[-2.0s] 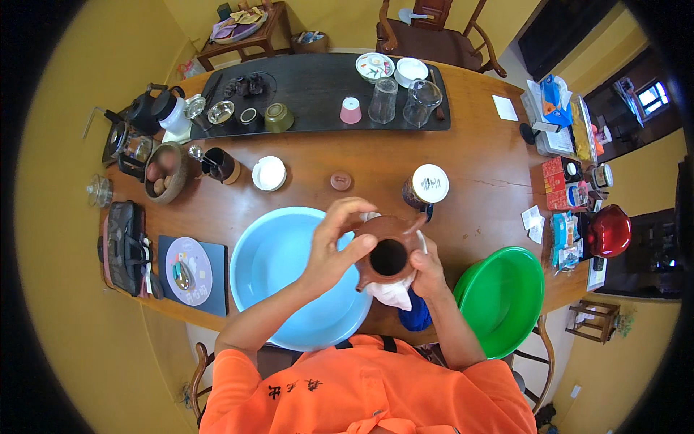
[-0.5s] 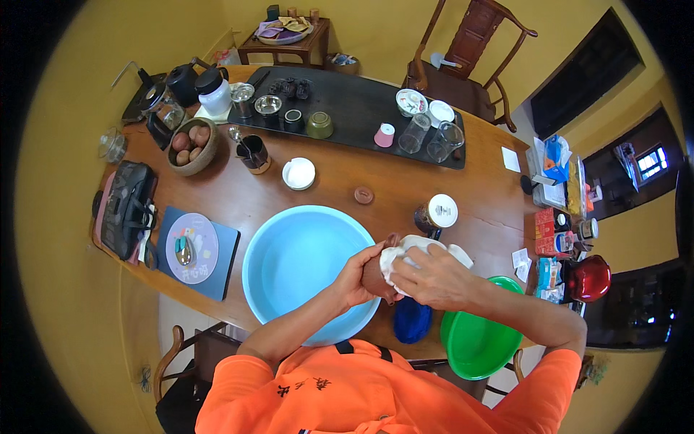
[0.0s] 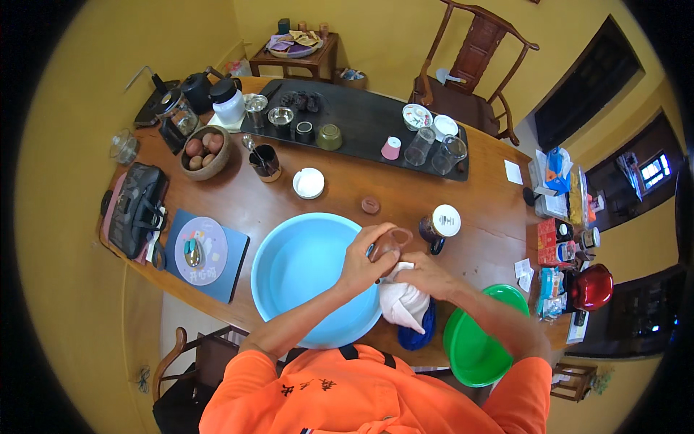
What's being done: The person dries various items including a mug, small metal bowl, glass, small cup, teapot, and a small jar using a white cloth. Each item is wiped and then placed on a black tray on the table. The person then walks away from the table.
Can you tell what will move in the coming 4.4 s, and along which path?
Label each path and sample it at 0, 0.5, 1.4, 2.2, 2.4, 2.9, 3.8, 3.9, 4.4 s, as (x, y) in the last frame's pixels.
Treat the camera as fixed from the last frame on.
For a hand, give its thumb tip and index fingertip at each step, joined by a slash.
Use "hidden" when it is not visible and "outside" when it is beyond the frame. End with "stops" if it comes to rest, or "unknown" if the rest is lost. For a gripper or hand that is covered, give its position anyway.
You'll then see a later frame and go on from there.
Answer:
brown clay teapot: (388, 248) (375, 272) (367, 253) (390, 275) (383, 268) (361, 149) (361, 146) (362, 147) (371, 142)
white cloth: (402, 298) (408, 271) (429, 284) (401, 305) (395, 300) (394, 305) stops
left hand: (395, 254)/(394, 228) (377, 250)/(388, 243) (359, 236)/(372, 224) (384, 262)/(386, 248) (372, 257)/(379, 238) (350, 135)/(355, 129) (354, 132)/(357, 127) (356, 131)/(356, 125) (364, 205)/(367, 200)
right hand: (396, 278)/(390, 273) (411, 286)/(393, 273) (433, 273)/(424, 255) (405, 280)/(403, 258) (400, 271)/(399, 252) (396, 304)/(397, 286) (401, 309)/(402, 290) stops

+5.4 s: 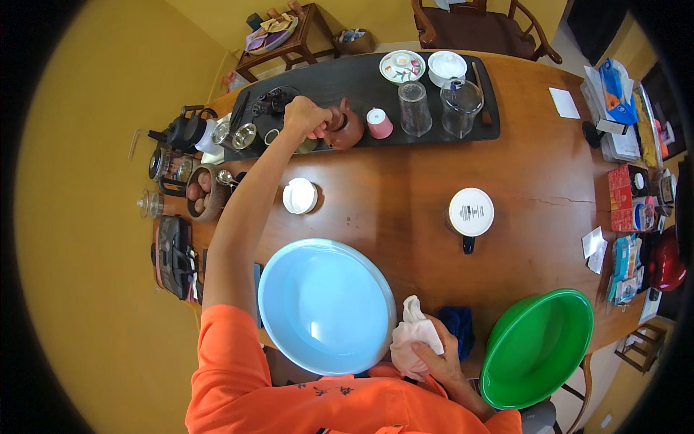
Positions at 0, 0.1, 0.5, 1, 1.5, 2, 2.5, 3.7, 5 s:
white cloth: (414, 339) (416, 338) (415, 336) (415, 337) (415, 337) (413, 340) (413, 338) (414, 336) (382, 323)
olive green cup: (307, 144) (307, 144) (307, 144) (307, 144) (307, 144) (307, 144) (307, 144) hidden (337, 299)
left hand: (328, 117)/(322, 124) (330, 116)/(324, 124) (333, 115)/(326, 123) (333, 115)/(326, 124) (329, 113)/(320, 115) (339, 150)/(329, 125) (346, 140)/(340, 136) (332, 111)/(324, 103) (327, 264)/(360, 280)
right hand: (415, 344)/(421, 317) (417, 344)/(422, 317) (416, 342)/(421, 315) (415, 341)/(421, 315) (415, 342)/(422, 315) (414, 344)/(419, 317) (414, 343)/(420, 316) (415, 341)/(421, 314) (397, 364)/(381, 335)

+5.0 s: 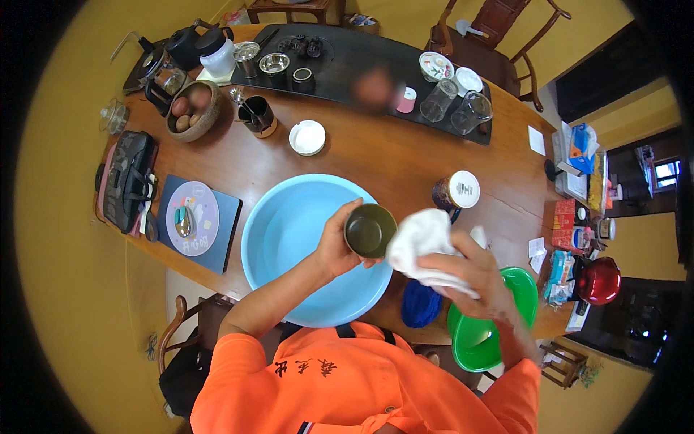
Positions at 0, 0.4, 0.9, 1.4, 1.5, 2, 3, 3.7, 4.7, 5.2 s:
white cloth: (426, 247) (381, 262) (352, 252) (385, 285) (427, 269) (415, 294) (414, 306) (412, 304) (394, 347) (434, 364)
olive green cup: (369, 230) (360, 254) (340, 243) (343, 244) (339, 252) (340, 215) (342, 85) stops
left hand: (357, 198)/(388, 217) (369, 230)/(375, 242) (342, 209)/(363, 225) (332, 214)/(358, 230) (330, 215)/(363, 236) (320, 185)/(349, 187) (334, 98)/(342, 75) (337, 92)/(345, 68) (319, 253)/(323, 248) (377, 320)/(384, 313)
right hand: (436, 287)/(425, 259) (371, 274)/(375, 265) (358, 260)/(356, 240) (397, 272)/(384, 260) (447, 260)/(432, 247) (429, 289)/(425, 278) (429, 299)/(420, 284) (426, 298)/(419, 283) (421, 350)/(414, 338) (458, 367)/(452, 350)

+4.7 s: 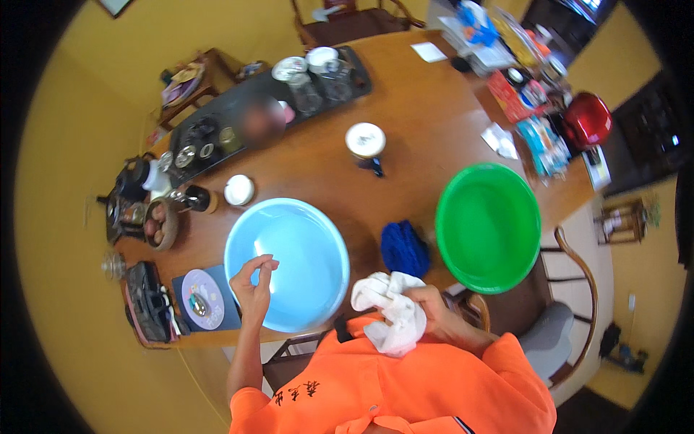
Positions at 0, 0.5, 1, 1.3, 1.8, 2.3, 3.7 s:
white cloth: (391, 310) (442, 306) (324, 298) (323, 304) (365, 268) (384, 225) (323, 318)
left hand: (267, 263)/(269, 258) (345, 292)/(349, 283) (341, 337)/(341, 311) (321, 313)/(322, 300) (367, 278)/(368, 259) (385, 231)/(378, 218) (352, 243)/(353, 229)
right hand: (402, 299)/(389, 291) (460, 297)/(444, 283) (322, 332)/(319, 304) (338, 335)/(342, 304) (406, 350)/(399, 340) (470, 367)/(464, 360) (462, 370)/(457, 363)

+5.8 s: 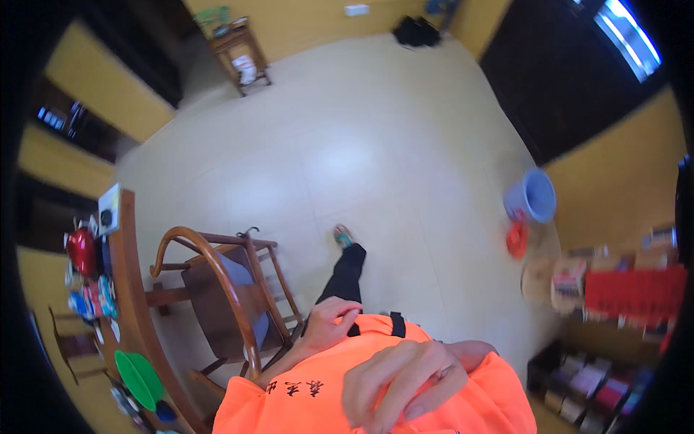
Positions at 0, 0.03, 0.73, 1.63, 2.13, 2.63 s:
left hand: (351, 310)/(354, 305) (348, 300)/(350, 295) (225, 108)/(223, 103) (147, 80)/(148, 80) (139, 66)/(140, 66) (152, 45)/(154, 44)
right hand: (413, 413)/(383, 432) (399, 386)/(366, 402) (205, 74)/(196, 76) (142, 66)/(139, 70) (139, 59)/(138, 62) (149, 42)/(148, 43)

